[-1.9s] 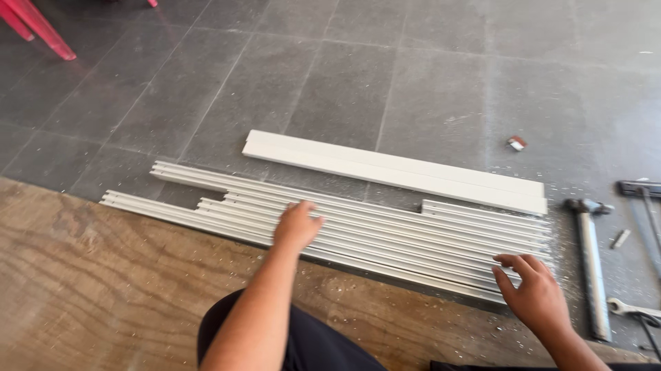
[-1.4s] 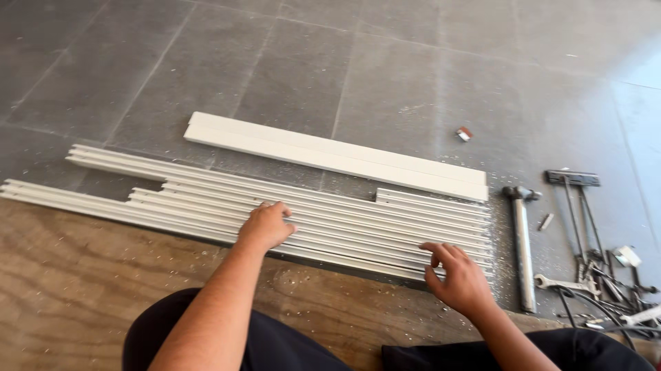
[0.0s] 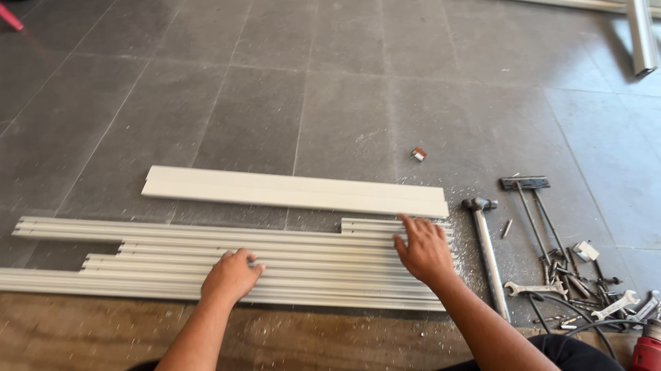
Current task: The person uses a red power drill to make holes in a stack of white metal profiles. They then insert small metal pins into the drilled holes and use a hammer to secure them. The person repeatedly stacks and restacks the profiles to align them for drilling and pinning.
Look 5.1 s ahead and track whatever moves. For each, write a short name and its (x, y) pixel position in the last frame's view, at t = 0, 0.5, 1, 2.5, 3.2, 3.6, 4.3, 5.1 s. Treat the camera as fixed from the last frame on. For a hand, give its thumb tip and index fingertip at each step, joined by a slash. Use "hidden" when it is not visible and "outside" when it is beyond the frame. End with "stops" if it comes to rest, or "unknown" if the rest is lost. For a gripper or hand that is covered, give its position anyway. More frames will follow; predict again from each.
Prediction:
pair of white metal profiles: (294, 191) (301, 188) (299, 196) (289, 217) (284, 217) (281, 217) (276, 221) (276, 221)
left hand: (262, 267)/(251, 258) (262, 250)/(255, 248) (260, 244)/(251, 243) (260, 248)/(253, 247) (258, 252)/(253, 250) (259, 253)/(253, 251) (261, 254)/(252, 247) (271, 259)/(253, 235)
right hand: (397, 234)/(406, 209) (374, 209)/(377, 199) (367, 221)/(370, 206) (363, 208)/(358, 209) (362, 215)/(365, 208) (362, 217)/(369, 209) (455, 204)/(452, 200) (462, 225)/(450, 219)

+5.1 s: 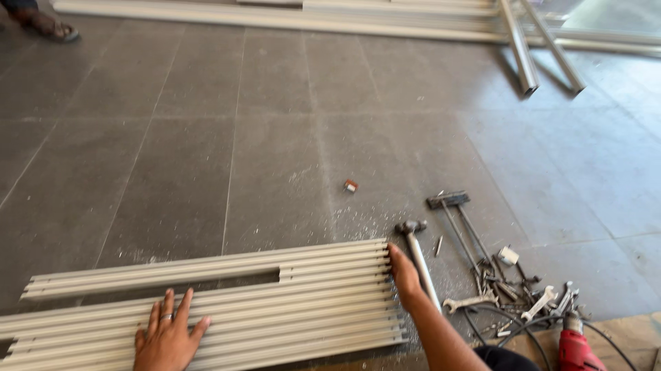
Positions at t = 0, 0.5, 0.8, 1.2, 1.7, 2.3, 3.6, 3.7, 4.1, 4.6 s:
left hand: (208, 316)/(188, 292) (217, 310)/(196, 285) (210, 307)/(195, 289) (215, 303)/(213, 291) (256, 288)/(254, 279) (152, 248)/(185, 219) (195, 333)/(209, 308) (226, 363)/(231, 322) outside/(287, 316) outside/(297, 316)
right hand: (396, 249)/(388, 244) (389, 249)/(389, 242) (376, 267)/(394, 260) (403, 275)/(413, 272) (453, 271)/(449, 256) (489, 224)/(486, 211) (389, 318)/(381, 305) (372, 329)/(367, 306) (370, 275)/(380, 253) (360, 272)/(374, 242)

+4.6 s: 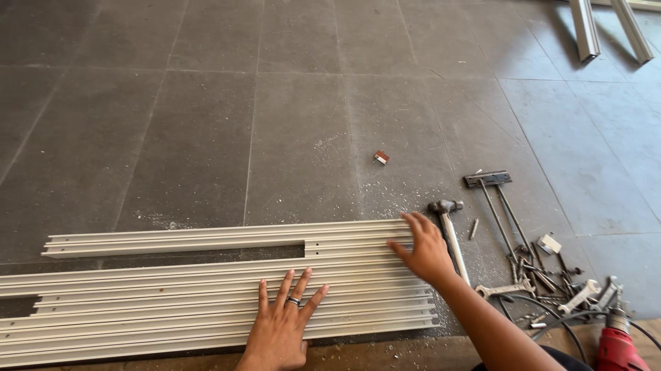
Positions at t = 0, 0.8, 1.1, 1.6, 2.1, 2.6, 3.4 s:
pair of white metal profiles: (232, 237) (147, 192) (112, 159) (104, 127) (207, 104) stops
stack of white metal profiles: (191, 306) (127, 254) (98, 216) (96, 176) (206, 143) stops
left hand: (300, 344)/(322, 286) (273, 276)/(281, 233) (237, 228)/(242, 189) (207, 184)/(209, 148) (256, 218)/(260, 200) (399, 221)/(395, 214) (456, 143)/(450, 131)
right hand: (388, 246)/(404, 216) (312, 184)/(324, 171) (278, 145)/(287, 133) (246, 125)/(257, 101) (387, 207)/(399, 180) (497, 232)/(498, 226) (511, 190)/(535, 171)

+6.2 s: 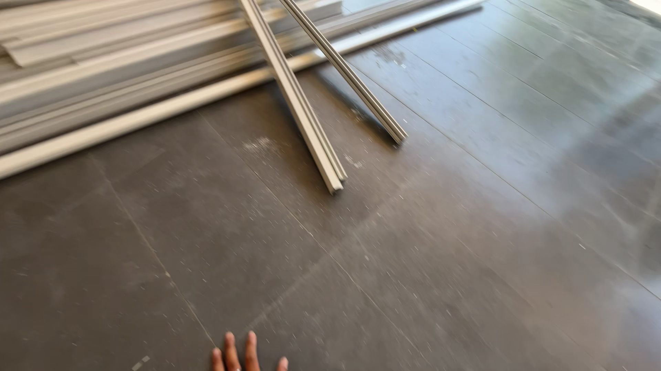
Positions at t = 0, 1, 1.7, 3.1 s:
left hand: (286, 362)/(251, 336) outside unknown
right hand: (347, 317)/(378, 285) outside unknown

